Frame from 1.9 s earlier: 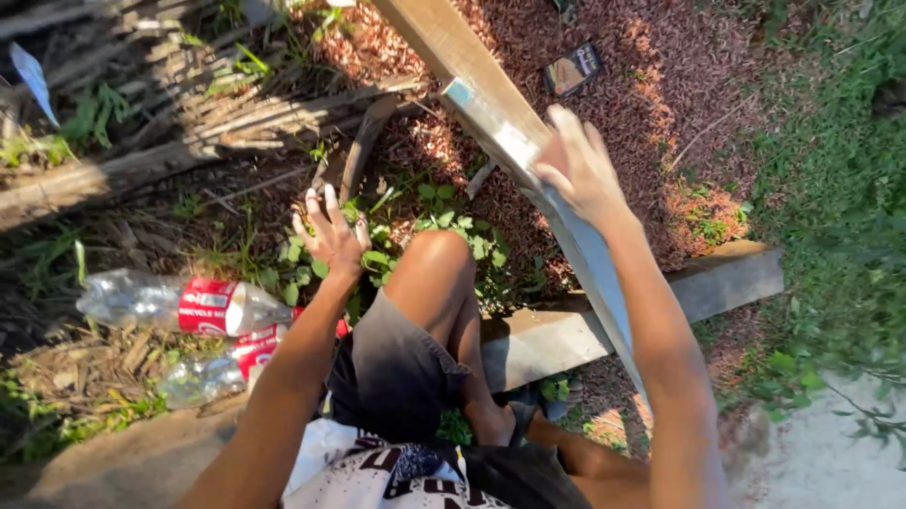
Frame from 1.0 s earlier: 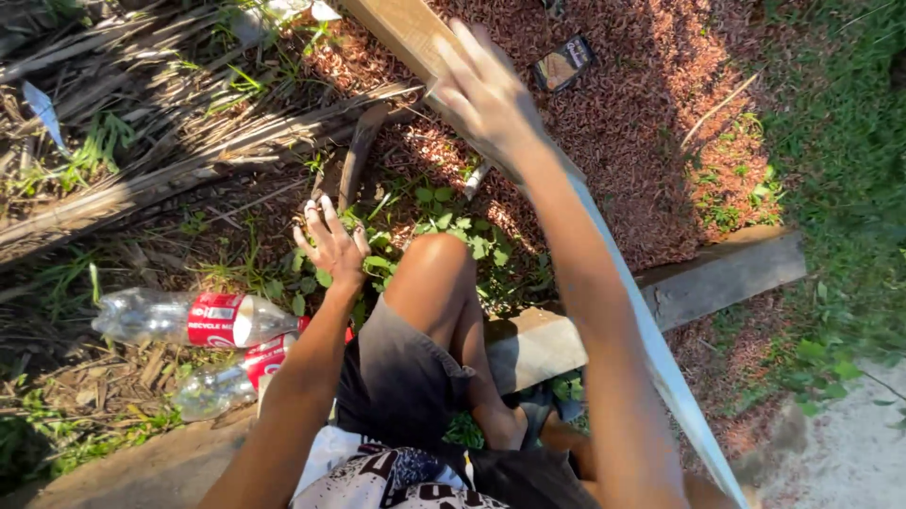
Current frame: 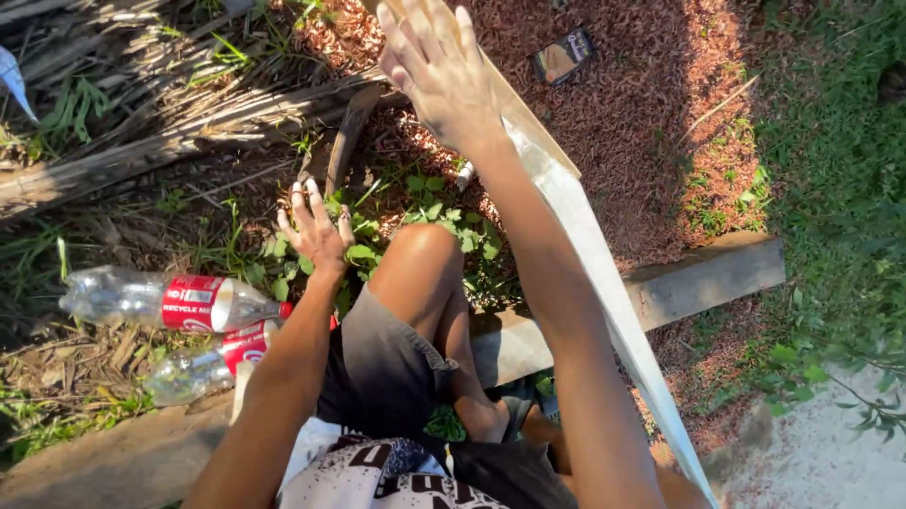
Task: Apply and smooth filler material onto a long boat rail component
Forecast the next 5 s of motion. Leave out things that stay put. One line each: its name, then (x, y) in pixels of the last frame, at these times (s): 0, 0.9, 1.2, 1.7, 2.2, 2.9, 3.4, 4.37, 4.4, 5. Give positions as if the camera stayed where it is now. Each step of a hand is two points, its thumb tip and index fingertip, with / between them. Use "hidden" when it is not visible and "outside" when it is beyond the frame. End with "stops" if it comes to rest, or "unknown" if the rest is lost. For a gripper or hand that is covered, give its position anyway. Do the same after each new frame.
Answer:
small reddish-brown sandpaper piece: (395, 66) (478, 83) (519, 126) (620, 266) (594, 208) (548, 105) (563, 152) (587, 230) (573, 201) (548, 170)
left hand: (342, 209)/(310, 185) (356, 207)/(328, 182) (353, 207)/(329, 180) (357, 210)/(334, 181) (360, 194)/(307, 174) (330, 147)/(288, 149) (339, 149)/(300, 150) (341, 145)/(307, 147) stops
right hand: (389, 69)/(385, 13) (458, 106)/(478, 31) (511, 136)/(525, 89) (615, 272)/(632, 237) (578, 181)/(593, 136) (538, 118)/(568, 67) (620, 260)/(625, 251) (563, 244)/(593, 191) (548, 220)/(574, 162) (588, 331)/(634, 293)

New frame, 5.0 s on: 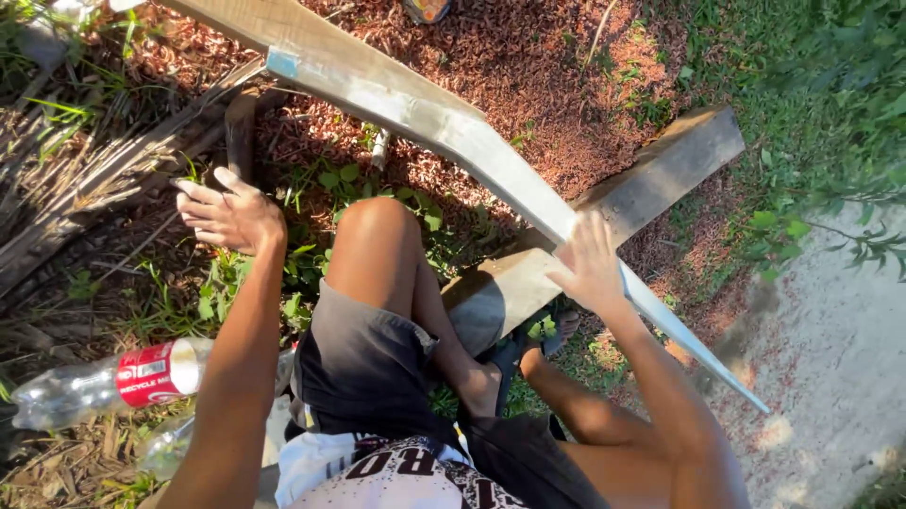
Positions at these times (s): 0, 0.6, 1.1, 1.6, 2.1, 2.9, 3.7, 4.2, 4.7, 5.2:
small reddish-brown sandpaper piece: (424, 126) (366, 98) (387, 92) (406, 87) hidden hidden hidden hidden hidden hidden
left hand: (213, 173)/(182, 183) (216, 173)/(177, 188) (223, 171)/(185, 183) (224, 171)/(186, 184) (227, 174)/(190, 186) (227, 175)/(193, 187) (224, 177)/(198, 191) (229, 178)/(198, 191) (224, 178)/(189, 193) (227, 179)/(202, 195)
right hand: (542, 272)/(573, 220) (343, 134)/(343, 33) (624, 264)/(641, 239) (390, 83)/(402, 19) (651, 252)/(670, 242) (645, 274)/(667, 255) (498, 181)/(529, 145) (550, 230)/(613, 237) (585, 247)/(605, 242) (504, 203)/(567, 199)

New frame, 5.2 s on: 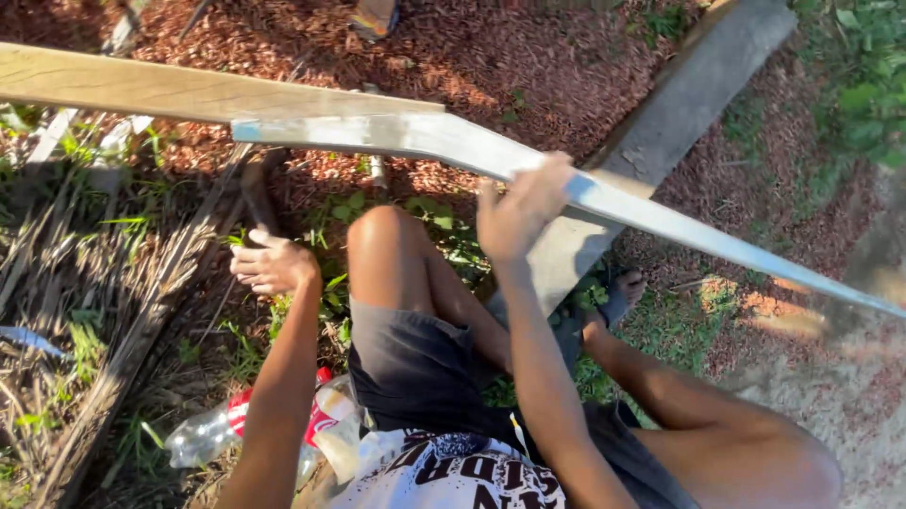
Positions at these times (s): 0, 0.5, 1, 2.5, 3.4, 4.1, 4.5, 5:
right hand: (488, 179)/(544, 155) (464, 154)/(485, 120) (572, 168)/(592, 151) (699, 237)/(723, 211) (538, 191)/(553, 183) (346, 147)/(378, 95) (533, 198)/(573, 159) (510, 206)/(507, 218)

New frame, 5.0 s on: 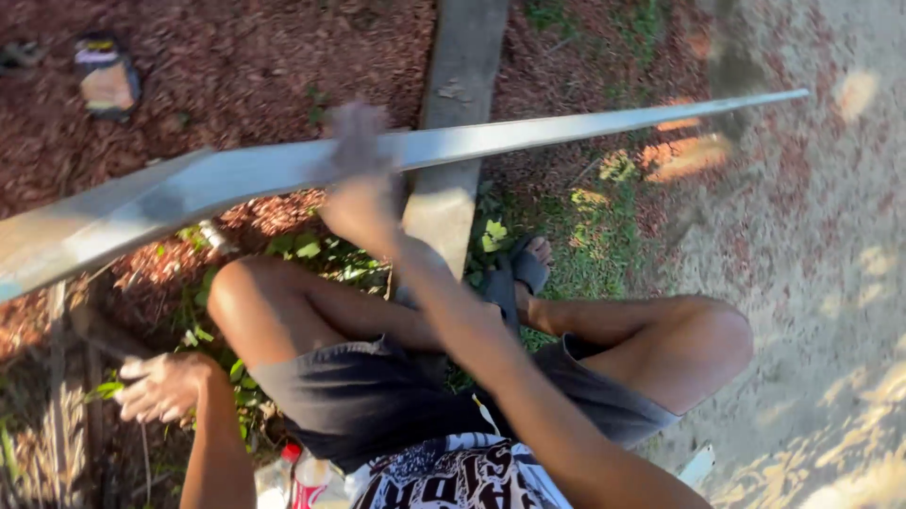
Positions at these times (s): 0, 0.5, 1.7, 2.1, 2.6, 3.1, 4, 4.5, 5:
small reddish-brown sandpaper piece: hidden hidden hidden (386, 150) (459, 186) hidden hidden hidden (420, 178)
left hand: (121, 366)/(116, 402) (124, 372)/(112, 403) (126, 376)/(122, 401) (138, 313)/(93, 314) (409, 195)/(435, 160) (400, 222)/(373, 182) (272, 205)/(286, 195) (215, 252)/(182, 222) (451, 209)/(416, 184)
right hand: (341, 204)/(346, 217) (402, 176)/(412, 139) (491, 131)/(491, 108) (377, 160)/(373, 123) (450, 179)/(436, 178) (603, 125)/(597, 108) (581, 170)/(586, 149) (574, 163)/(581, 136) (587, 165)/(596, 138)

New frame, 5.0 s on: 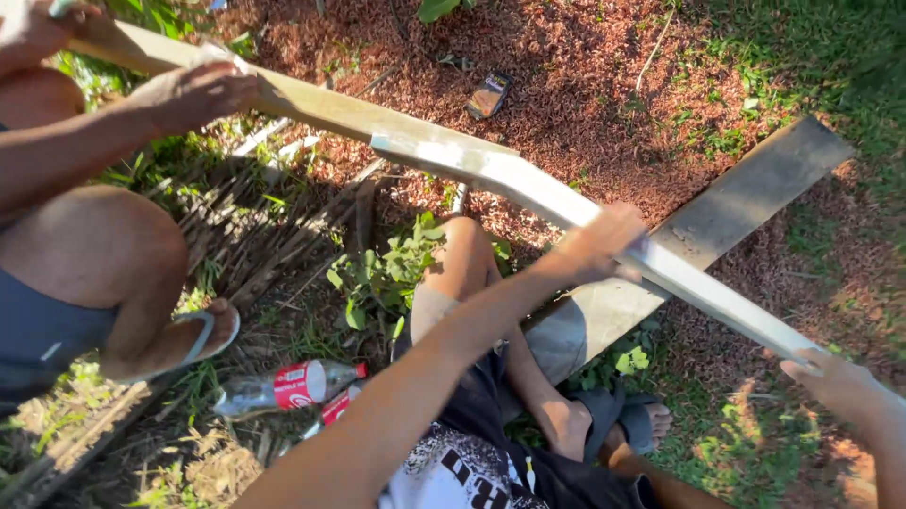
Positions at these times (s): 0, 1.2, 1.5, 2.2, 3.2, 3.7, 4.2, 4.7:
small reddish-brown sandpaper piece: (637, 245) (509, 172) (485, 158) (555, 175) (561, 183) hidden hidden hidden
left hand: (641, 282)/(631, 247) (609, 215)/(607, 206) (496, 173)/(492, 126) (559, 183)/(550, 148) (572, 185)/(570, 148) (460, 144)/(460, 127) (575, 193)/(588, 162) (528, 156)/(550, 147)
right hand: (775, 361)/(799, 352) (737, 302)/(749, 285) (739, 306)/(758, 300) (785, 295)/(804, 290) (733, 294)/(746, 290) (730, 305)/(734, 298) (762, 332)/(778, 331) (747, 337)/(757, 319)

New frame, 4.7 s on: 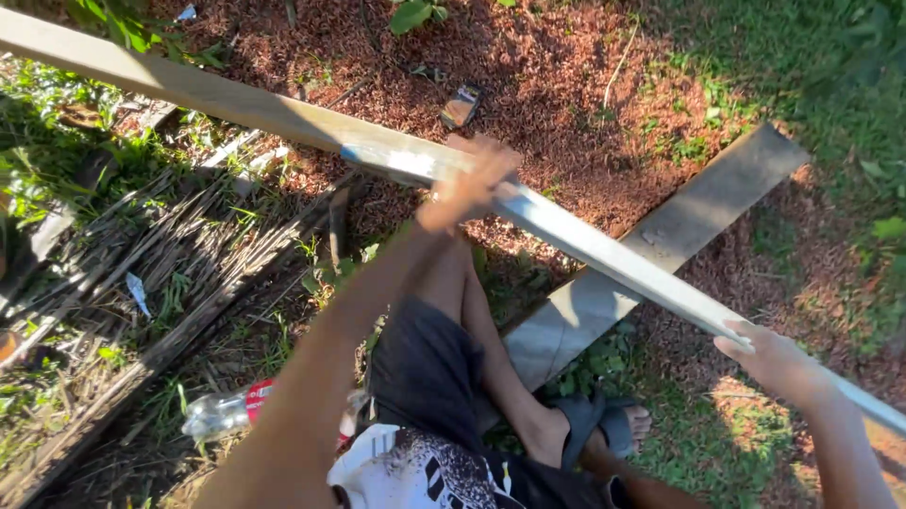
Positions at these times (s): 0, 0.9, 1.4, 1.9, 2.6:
left hand: (502, 171)/(522, 163) (580, 211)/(590, 210) (434, 155)/(448, 137) (623, 252)/(643, 231) (582, 225)/(604, 228)
right hand: (717, 343)/(726, 324) (738, 346)/(745, 329) (735, 370)/(746, 358) (729, 332)/(740, 317) (724, 351)/(734, 340)

